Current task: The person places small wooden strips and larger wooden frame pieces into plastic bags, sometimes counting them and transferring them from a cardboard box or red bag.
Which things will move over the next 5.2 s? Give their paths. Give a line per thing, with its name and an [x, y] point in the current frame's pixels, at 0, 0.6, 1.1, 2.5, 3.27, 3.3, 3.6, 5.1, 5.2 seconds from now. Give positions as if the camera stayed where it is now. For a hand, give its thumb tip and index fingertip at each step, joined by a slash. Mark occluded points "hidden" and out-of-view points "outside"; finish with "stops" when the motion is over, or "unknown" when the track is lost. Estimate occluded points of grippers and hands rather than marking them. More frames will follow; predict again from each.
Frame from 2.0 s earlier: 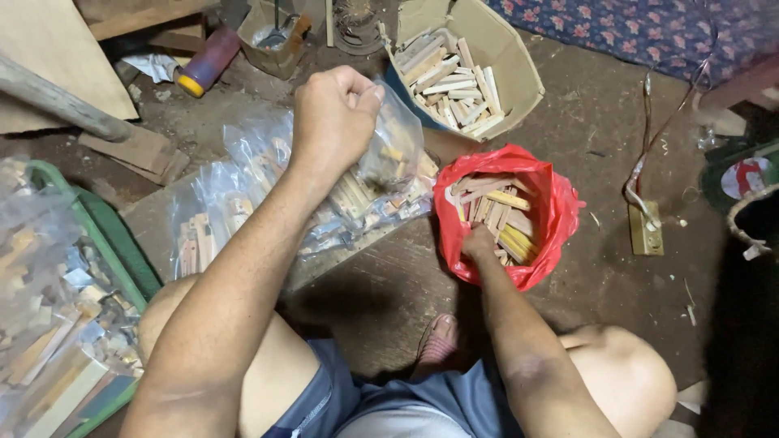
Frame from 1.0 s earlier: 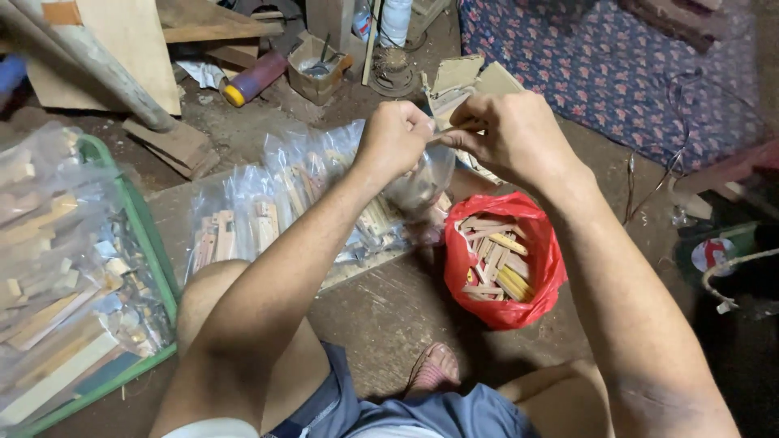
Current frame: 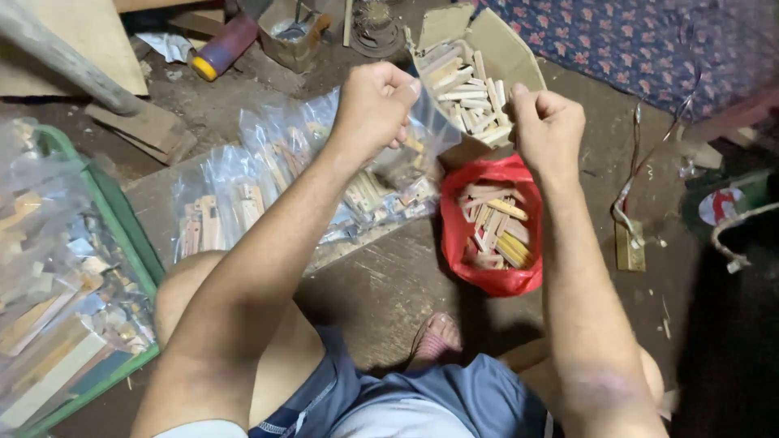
clear plastic bag of wooden pieces: [416, 140] [423, 133] [416, 154] [384, 97] [384, 97] [386, 97] [388, 100] [379, 101] [379, 100]
left hand: [413, 89]/[417, 96] [419, 87]/[421, 96] [417, 94]/[420, 97] [360, 70]/[368, 68] [363, 72]/[371, 72] [363, 72]/[371, 71] [364, 71]/[372, 74] [361, 66]/[369, 66] [361, 66]/[369, 67]
right hand: [521, 91]/[512, 119] [490, 221]/[498, 226] [482, 95]/[490, 74] [426, 97]/[451, 106] [462, 91]/[459, 90] [465, 78]/[458, 84] [470, 95]/[464, 97] [459, 125]/[469, 125] [458, 134]/[468, 131]

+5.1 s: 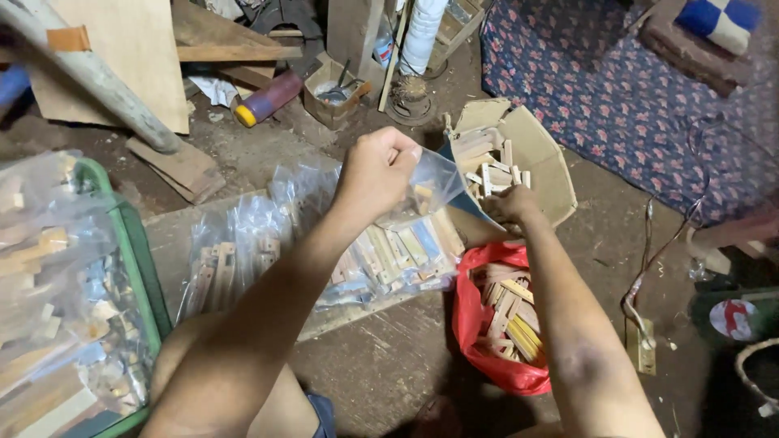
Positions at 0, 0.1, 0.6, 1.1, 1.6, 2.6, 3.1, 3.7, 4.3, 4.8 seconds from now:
clear plastic bag of wooden pieces: [424, 191] [423, 190] [429, 197] [417, 204] [425, 214] [69, 287] [7, 342] [23, 259] stops
clear plastic bag of wooden pieces: [268, 243] [268, 243] [268, 243] [268, 243] hidden hidden hidden hidden hidden [278, 269]
left hand: [412, 157]/[419, 158] [412, 157]/[419, 158] [420, 160]/[424, 164] [413, 158]/[422, 157] [425, 304]/[397, 193] [83, 337]/[70, 301] outside outside [55, 252]/[164, 239] [270, 233]/[245, 228]
right hand: [483, 205]/[493, 206] [480, 212]/[490, 210] [565, 165]/[565, 157] [447, 191]/[483, 133] [495, 110]/[484, 180] [182, 346]/[202, 331] outside outside/[30, 279] [194, 328]/[191, 278] [366, 291]/[367, 297]

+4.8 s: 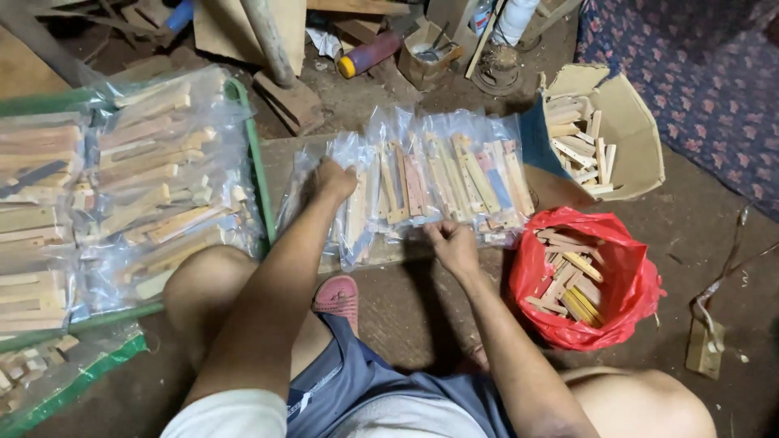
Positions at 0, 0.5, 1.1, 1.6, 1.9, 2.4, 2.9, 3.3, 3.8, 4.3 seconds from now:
clear plastic bag of wooden pieces: [353, 204] [373, 192] [479, 247] [499, 263] [490, 263] [495, 269] [493, 278] [489, 271] [490, 265] [519, 209]
left hand: [353, 169]/[331, 165] [376, 167]/[376, 166] [485, 222]/[483, 216] [499, 269]/[502, 255] [490, 251]/[491, 251] [500, 254]/[496, 256] [490, 259]/[485, 260] [488, 259]/[483, 259] [482, 259]/[473, 257] [534, 174]/[527, 186]
right hand: [429, 229]/[428, 235] [440, 231]/[438, 236] [525, 222]/[522, 228] [508, 262]/[508, 264] [522, 258]/[522, 254] [520, 283]/[525, 284] [511, 280]/[512, 266] [505, 282]/[512, 268] [516, 271]/[513, 267] [619, 178]/[606, 194]

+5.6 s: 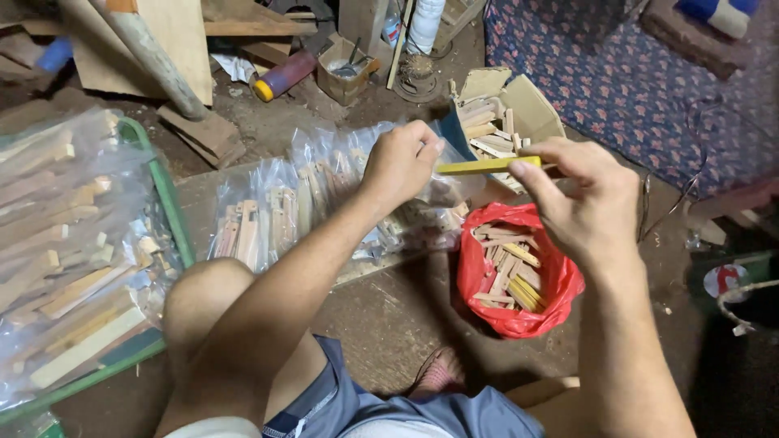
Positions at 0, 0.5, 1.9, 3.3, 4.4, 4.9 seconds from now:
clear plastic bag of wooden pieces: [436, 195] [426, 194] [453, 169] [427, 173] [434, 175] [437, 163]
yellow wooden strip: [487, 165] [448, 157] [444, 176] hidden hidden hidden
left hand: [436, 147]/[432, 154] [439, 143]/[442, 145] [444, 139]/[445, 143] [426, 138]/[429, 141] [435, 141]/[440, 141] [429, 132]/[435, 131]
right hand: [521, 168]/[528, 147] [452, 157]/[451, 150] [454, 283]/[462, 282] [495, 272]/[507, 282] [457, 161]/[473, 142] [482, 139]/[479, 147]

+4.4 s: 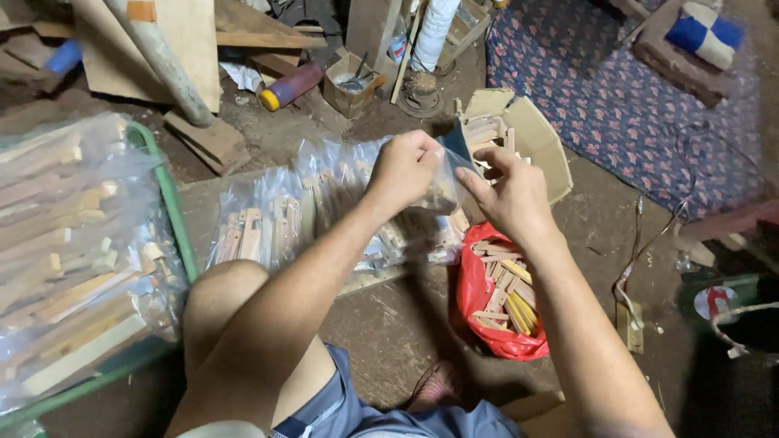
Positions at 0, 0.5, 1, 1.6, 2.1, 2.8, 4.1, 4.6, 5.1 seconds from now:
clear plastic bag of wooden pieces: [436, 189] [438, 177] [441, 152] [445, 153] [431, 165] [440, 152] [430, 163] [417, 165] [433, 140]
pale wooden strip: hidden hidden hidden [537, 118] [441, 152] hidden hidden hidden hidden
left hand: [437, 155]/[442, 156] [431, 147]/[436, 146] [438, 119]/[443, 119] [439, 119]/[441, 124] [435, 125]/[441, 127] [430, 119]/[436, 123] [427, 124]/[433, 125] [422, 122]/[428, 124] [423, 195]/[412, 111]
right hand: [459, 176]/[474, 157] [482, 154]/[480, 162] [489, 187]/[497, 170] [583, 110]/[581, 112] [445, 146]/[438, 139] [506, 164]/[509, 164] [476, 131]/[491, 113] [431, 151]/[419, 131] [466, 109]/[460, 97]

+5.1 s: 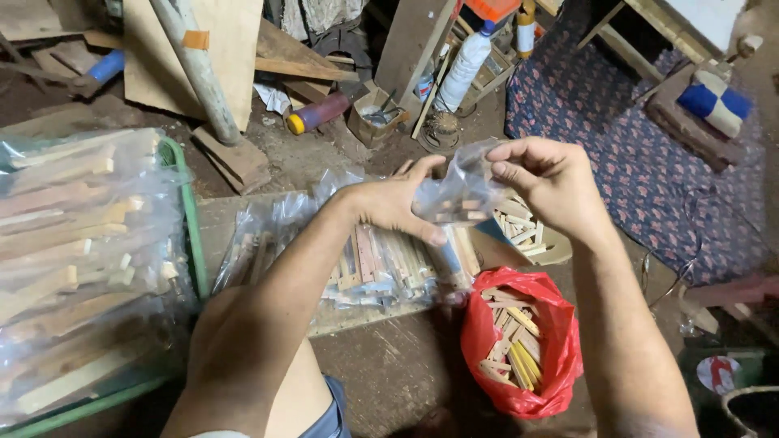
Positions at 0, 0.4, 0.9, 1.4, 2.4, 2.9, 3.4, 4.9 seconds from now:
clear plastic bag of wooden pieces: [460, 192] [465, 161] [270, 166] [58, 272] [50, 267] stops
clear plastic bag of wooden pieces: [293, 237] [293, 237] [293, 237] [293, 237] [293, 237] [293, 237] [278, 243] [425, 253]
left hand: [446, 246]/[441, 160] [456, 240]/[442, 217] [290, 228]/[259, 198] [81, 321]/[78, 290] [185, 237]/[216, 238] [169, 176]/[190, 172] [115, 172]/[123, 171] [432, 227]/[427, 229]
right hand: [497, 168]/[492, 156] [537, 152]/[533, 108] [314, 249]/[310, 238] outside/[12, 280] [174, 264]/[171, 218] [289, 258]/[291, 262] [270, 202]/[275, 194] [465, 244]/[465, 245]

